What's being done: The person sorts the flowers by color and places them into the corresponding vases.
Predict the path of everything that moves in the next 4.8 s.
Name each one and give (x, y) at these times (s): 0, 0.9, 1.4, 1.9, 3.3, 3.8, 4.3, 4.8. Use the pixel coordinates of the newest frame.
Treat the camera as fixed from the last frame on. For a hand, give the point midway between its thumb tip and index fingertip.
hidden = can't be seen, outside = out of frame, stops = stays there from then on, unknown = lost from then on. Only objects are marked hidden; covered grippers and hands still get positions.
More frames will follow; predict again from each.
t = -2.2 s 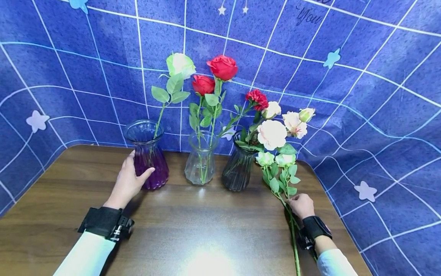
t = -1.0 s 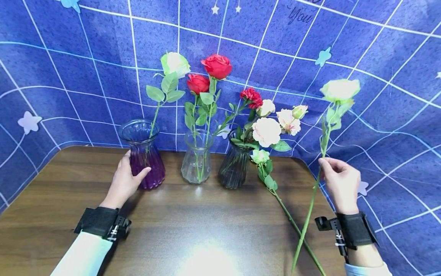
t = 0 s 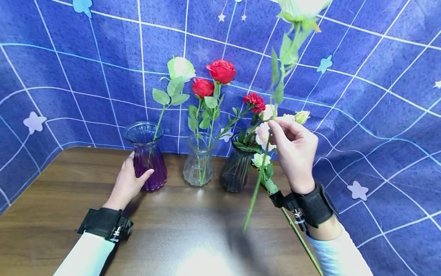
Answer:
pale green-white rose: (274, 115) (205, 44) (188, 19) (177, 17) (161, 114) (164, 114) (169, 111) (169, 111)
right hand: (266, 122) (196, 51) (178, 24) (166, 22) (152, 119) (156, 119) (164, 128) (194, 143)

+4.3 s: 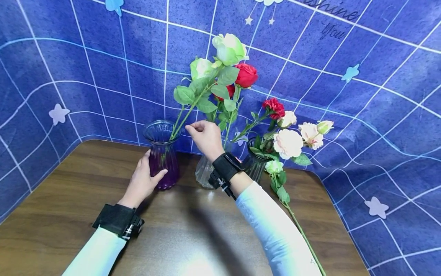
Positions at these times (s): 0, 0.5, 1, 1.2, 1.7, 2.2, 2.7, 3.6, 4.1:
pale green-white rose: (288, 207) (288, 207) (288, 207) (288, 207) (296, 209) (296, 210) (311, 207) (359, 173) (330, 133)
right hand: (183, 128) (211, 145) (257, 178) (279, 187) (286, 206) (288, 212) (302, 206) (332, 164) (293, 124)

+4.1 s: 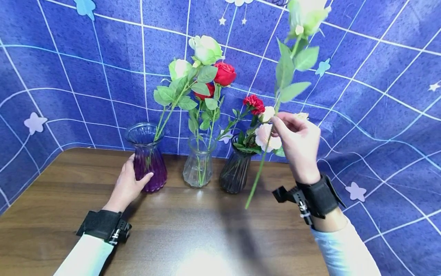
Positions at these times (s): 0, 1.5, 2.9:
pale green-white rose: (276, 113) (169, 57) (160, 128)
right hand: (268, 117) (163, 59) (156, 128)

